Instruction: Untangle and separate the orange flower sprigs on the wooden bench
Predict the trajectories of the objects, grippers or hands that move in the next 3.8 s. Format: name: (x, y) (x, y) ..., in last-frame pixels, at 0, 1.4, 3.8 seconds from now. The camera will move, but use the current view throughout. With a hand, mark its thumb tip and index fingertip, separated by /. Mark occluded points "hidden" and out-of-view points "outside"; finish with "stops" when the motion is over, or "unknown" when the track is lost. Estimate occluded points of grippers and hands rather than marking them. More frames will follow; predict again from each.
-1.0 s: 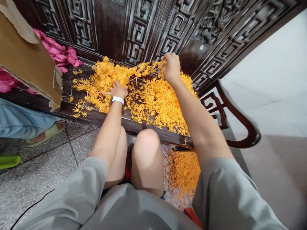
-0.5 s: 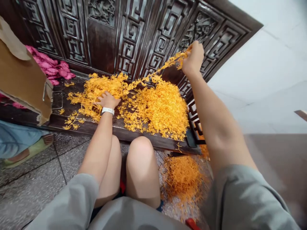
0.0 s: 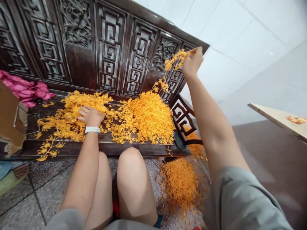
orange flower sprig: (172, 65) (110, 100) (107, 100)
left hand: (105, 113)/(85, 105) (109, 99)/(105, 95) (111, 96)/(112, 99)
right hand: (187, 50)/(184, 56) (137, 100)/(133, 105) (156, 136)/(151, 139)

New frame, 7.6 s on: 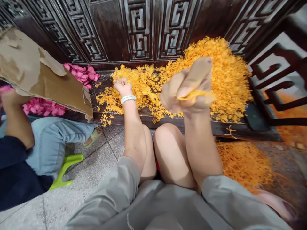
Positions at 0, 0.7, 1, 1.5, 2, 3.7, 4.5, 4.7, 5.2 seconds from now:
orange flower sprig: (126, 80) (134, 67) (144, 70) (145, 68) (141, 70) (166, 73) (123, 62) (116, 54) (129, 53)
left hand: (116, 75)/(118, 75) (117, 56)/(127, 60) (137, 54)/(143, 63) (134, 57)/(142, 61) (127, 62)/(137, 61) (164, 68)/(165, 75) (119, 62)/(128, 68) (112, 60)/(122, 63) (129, 54)/(137, 63)
right hand: (183, 89)/(172, 84) (175, 69)/(166, 78) (150, 78)/(151, 77) (157, 73)/(153, 80) (145, 81)/(145, 77) (166, 74)/(167, 78) (192, 107)/(169, 105) (183, 65)/(170, 79) (184, 69)/(171, 74)

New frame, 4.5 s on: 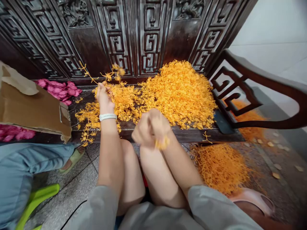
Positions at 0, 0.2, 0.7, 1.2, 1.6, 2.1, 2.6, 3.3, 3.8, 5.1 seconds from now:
orange flower sprig: (102, 79) (93, 72) (107, 72) (136, 80) (108, 79) (111, 77) (107, 81) (113, 80) (106, 80) (111, 87)
left hand: (97, 79)/(108, 84) (89, 78)/(101, 80) (106, 73)/(115, 80) (140, 85)/(136, 92) (117, 78)/(117, 88) (110, 74)/(113, 86) (111, 77)/(111, 89) (115, 77)/(114, 90) (113, 82)/(112, 91) (111, 83)/(111, 94)
right hand: (160, 126)/(144, 122) (155, 84)/(146, 95) (158, 86)/(148, 90) (140, 87)/(139, 93) (127, 116)/(129, 122) (152, 81)/(139, 84) (114, 121)/(124, 127) (111, 127)/(116, 127) (123, 137)/(127, 134) (127, 154)/(122, 147)

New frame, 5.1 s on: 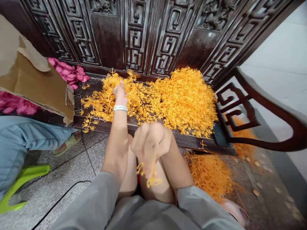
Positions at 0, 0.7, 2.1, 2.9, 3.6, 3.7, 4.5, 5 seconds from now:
orange flower sprig: (123, 80) (136, 77) (128, 68) (151, 79) (154, 85) (156, 82) (150, 79) (141, 74)
left hand: (123, 75)/(122, 86) (139, 88)/(131, 88) (127, 65)/(134, 75) (158, 93)/(155, 88) (164, 89)/(159, 95) (163, 87)/(158, 93) (158, 82)/(150, 92) unknown
right hand: (139, 145)/(131, 138) (155, 87)/(158, 84) (139, 92)/(142, 99) (158, 90)/(161, 93) (167, 87)/(160, 94) (168, 86)/(159, 93) (154, 88)/(153, 98) (135, 98)/(138, 107)

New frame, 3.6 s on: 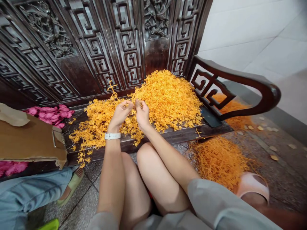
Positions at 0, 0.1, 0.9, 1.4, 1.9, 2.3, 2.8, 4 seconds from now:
orange flower sprig: (126, 100) (127, 97) (121, 96) (111, 95) (102, 93) (121, 97) (105, 93) (99, 94)
left hand: (134, 101)/(134, 107) (134, 100)/(133, 105) (129, 96)/(126, 106) unknown
right hand: (137, 97)/(136, 105) (137, 97)/(134, 104) (127, 103)/(131, 111) (109, 120)/(117, 126) (134, 98)/(132, 105) (125, 104)/(130, 109) (126, 104)/(125, 107) (123, 107)/(123, 115)

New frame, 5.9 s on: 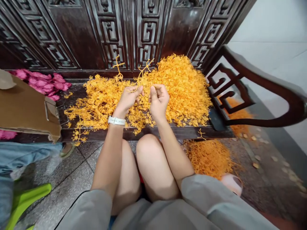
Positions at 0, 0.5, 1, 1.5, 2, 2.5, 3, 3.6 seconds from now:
orange flower sprig: (138, 80) (117, 76) (111, 75) (134, 88) (118, 78) (117, 83) (136, 82) (106, 76)
left hand: (146, 85)/(143, 95) (128, 80)/(128, 88) (123, 81)/(120, 89) (147, 94)/(137, 100) (127, 71)/(130, 85) (115, 67)/(120, 75) (152, 94)/(148, 88) (121, 78)/(118, 82)
right hand: (152, 85)/(150, 88) (155, 82)/(154, 74) (141, 123)/(134, 124) (146, 90)/(144, 97) (152, 87)/(152, 84) (140, 92)/(137, 91) (147, 91)/(148, 100) (178, 83)/(173, 77)

